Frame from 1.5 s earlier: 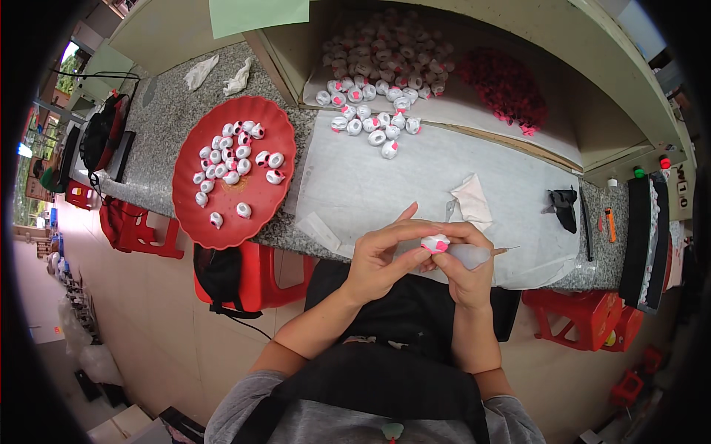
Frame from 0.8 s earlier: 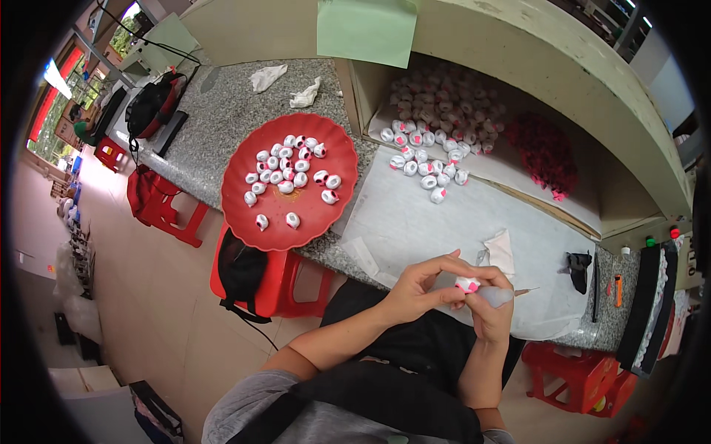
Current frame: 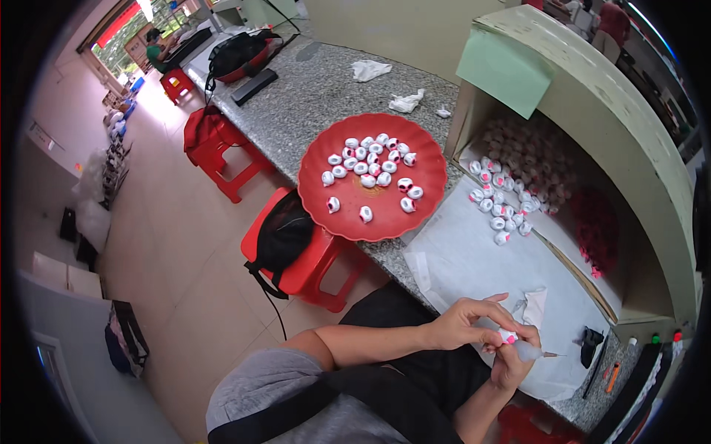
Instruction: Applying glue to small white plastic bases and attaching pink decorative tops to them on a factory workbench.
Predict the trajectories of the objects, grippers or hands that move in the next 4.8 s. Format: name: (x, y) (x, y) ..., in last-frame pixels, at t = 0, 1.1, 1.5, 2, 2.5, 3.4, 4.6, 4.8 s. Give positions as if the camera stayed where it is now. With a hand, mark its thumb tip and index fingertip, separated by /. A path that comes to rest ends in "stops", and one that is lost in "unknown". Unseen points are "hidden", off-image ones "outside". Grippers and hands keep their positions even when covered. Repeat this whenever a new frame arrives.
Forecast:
translucent glue bottle: (528, 352) (526, 338) (532, 343) (527, 347) (529, 337) (557, 338) (534, 357) (534, 357)
white plastic base with pink bow: (508, 335) (500, 306) (388, 196) (366, 195) stops
left hand: (495, 343)/(508, 332) (491, 311)/(503, 298) (398, 201)/(402, 185) (557, 227)/(556, 222) (550, 209)/(550, 207) (499, 304)/(509, 285) (496, 312)/(504, 284) (497, 315)/(504, 287)
right hand: (504, 343)/(516, 326) (510, 328)/(522, 304) (516, 331)/(532, 308) (522, 346)/(534, 329) (520, 338)/(532, 324) (557, 347)/(565, 336) (521, 362)/(544, 358) (520, 362)/(545, 358)

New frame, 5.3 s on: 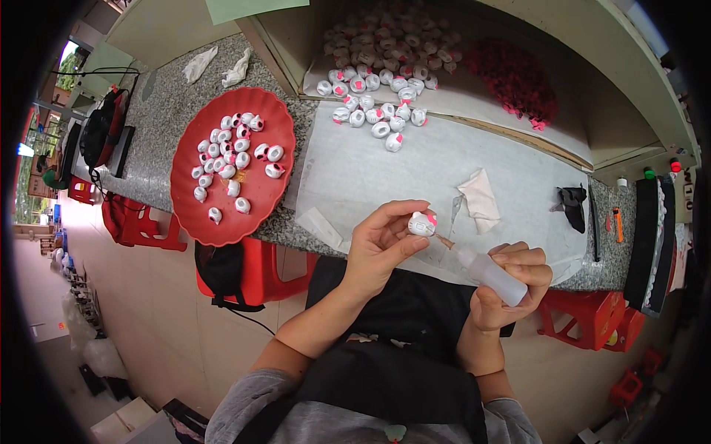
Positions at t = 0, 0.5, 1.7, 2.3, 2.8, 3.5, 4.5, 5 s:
translucent glue bottle: (493, 275) (490, 279) (475, 79) (495, 185) (478, 213) (480, 228) (471, 248) (472, 252)
white plastic base with pink bow: (422, 224) (424, 226) (379, 197) (425, 195) (429, 210) (430, 218) (436, 244) (437, 246)
small pink plastic piece: hidden hidden hidden (451, 183) (438, 203) (430, 225) hidden hidden
left hand: (426, 243)/(420, 203) (427, 246)/(427, 212) (384, 216)/(375, 181) (428, 218)/(423, 181) (429, 231)/(427, 193) (426, 231)/(430, 203) (427, 256)/(434, 235) (427, 257)/(436, 240)
right hand: (474, 295)/(512, 270) (468, 300)/(507, 270) (481, 77)/(481, 69) (467, 177)/(466, 173) (448, 206)/(451, 204) (445, 227)/(449, 222) (432, 261)/(435, 228) (433, 263)/(435, 232)

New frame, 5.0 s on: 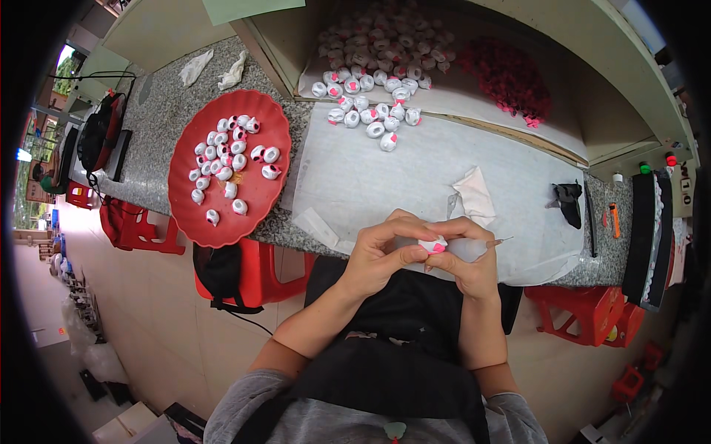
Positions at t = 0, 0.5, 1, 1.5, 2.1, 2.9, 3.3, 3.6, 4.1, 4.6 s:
translucent glue bottle: (468, 249) (468, 250) (469, 250) (468, 245) (451, 245) (474, 234) (484, 233) (514, 226) (491, 271) (483, 274)
white plastic base with pink bow: (433, 244) (433, 241) (434, 236) (434, 239) (351, 203) (250, 214) stops
white plastic base with pink bow: (412, 117) (412, 117) (412, 117) (412, 117) (412, 117) (411, 162) (409, 193) (406, 203) (409, 218) (412, 220)
left hand: (423, 254)/(432, 238) (422, 251)/(432, 233) (424, 248)/(431, 224) (425, 251)/(431, 231) (350, 221)/(341, 195) (425, 124)/(425, 118) (417, 204)/(425, 179) (407, 222)/(401, 182) (413, 237)/(405, 200) (414, 240)/(408, 202)
right hand: (429, 260)/(430, 230) (429, 257)/(428, 224) (436, 246)/(436, 221) (436, 250)/(435, 225) (426, 250)/(429, 210) (476, 239)/(473, 209) (486, 244)/(493, 211) (512, 238)/(520, 219) (472, 288)/(508, 265) (459, 292)/(500, 267)

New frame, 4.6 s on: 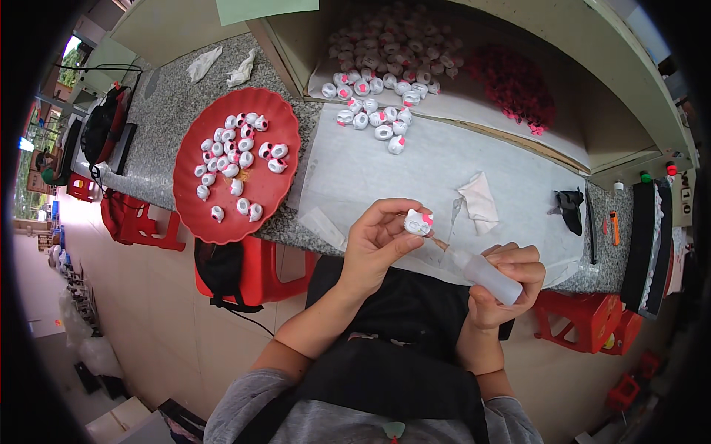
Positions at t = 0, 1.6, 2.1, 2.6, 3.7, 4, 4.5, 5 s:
translucent glue bottle: (488, 276) (488, 271) (527, 140) (509, 86) (478, 238) (472, 246) (471, 251) (471, 255)
white plastic base with pink bow: (419, 222) (419, 220) (387, 204) (397, 206) (430, 227) (428, 226) (433, 241) (433, 244)
left hand: (421, 242)/(415, 204) (421, 239)/(418, 206) (392, 221)/(383, 187) (402, 224)/(394, 190) (425, 241)/(430, 214) (420, 239)/(425, 212) (423, 254)/(431, 235) (423, 254)/(429, 236)
right hand: (464, 293)/(504, 270) (468, 287)/(507, 266) (510, 141)/(517, 123) (498, 87)/(507, 82) (441, 236)/(447, 228) (435, 247)/(451, 222) (433, 254)/(435, 228) (432, 255)/(436, 231)

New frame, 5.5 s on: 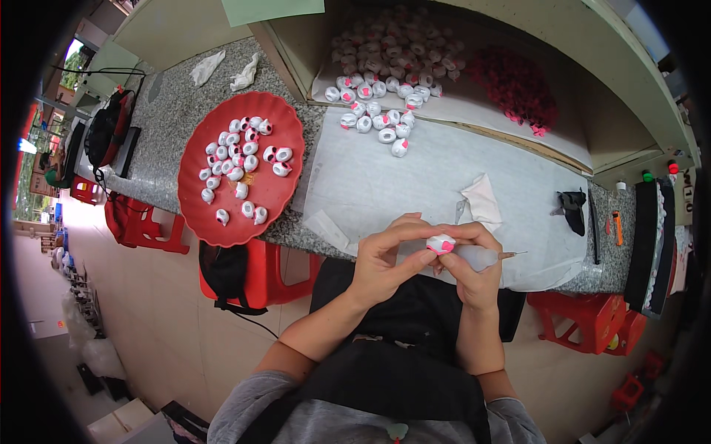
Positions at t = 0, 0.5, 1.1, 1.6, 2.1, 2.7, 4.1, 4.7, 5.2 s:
translucent glue bottle: (478, 256) (476, 253) (474, 255) (478, 258) (482, 257) (466, 244) (515, 245) (500, 259) (498, 263)
white plastic base with pink bow: (441, 244) (441, 242) (439, 245) (445, 248) (451, 249) (291, 177) (263, 138) stops
white plastic base with pink bow: (399, 147) (399, 147) (399, 147) (399, 147) (399, 147) (399, 147) (423, 211) stops
left hand: (431, 254)/(438, 230) (432, 254)/(438, 230) (437, 261)/(434, 238) (434, 263)/(439, 242) (443, 266)/(448, 242) (295, 186)/(281, 167) (424, 225)/(428, 197) (426, 234)/(421, 198) (423, 230)/(419, 197)
right hand: (443, 255)/(445, 230) (443, 252)/(445, 229) (439, 257)/(440, 231) (443, 263)/(448, 238) (454, 260)/(458, 235) (443, 250)/(448, 196) (513, 253)/(526, 230) (486, 267)/(514, 248) (483, 272)/(511, 254)

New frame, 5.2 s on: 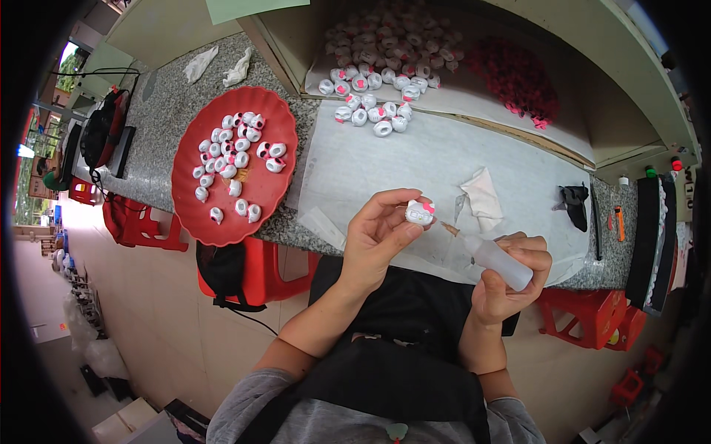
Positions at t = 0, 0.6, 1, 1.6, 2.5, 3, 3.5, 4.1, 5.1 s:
translucent glue bottle: (499, 262) (495, 264) (490, 265) (507, 242) (508, 108) (477, 197) (482, 210) (478, 228) (472, 247)
white plastic base with pink bow: (420, 211) (423, 216) (424, 216) (413, 207) (402, 197) (425, 203) (424, 216) (428, 220) (434, 243)
small pink plastic piece: hidden hidden hidden hidden (485, 97) (435, 196) (440, 207) (427, 227) hidden
left hand: (420, 227)/(415, 192) (424, 234)/(420, 198) (424, 235)/(424, 200) (415, 228)/(412, 191) (403, 216)/(396, 181) (423, 218)/(419, 184) (423, 235)/(420, 196) (424, 236)/(425, 207) (425, 255)/(433, 231)
right hand: (483, 272)/(513, 252) (478, 278)/(510, 257) (471, 281)/(506, 257) (490, 251)/(515, 235) (494, 101)/(494, 86) (446, 198)/(445, 190) (447, 211)/(448, 206) (443, 228)/(447, 225) (432, 256)/(438, 231)

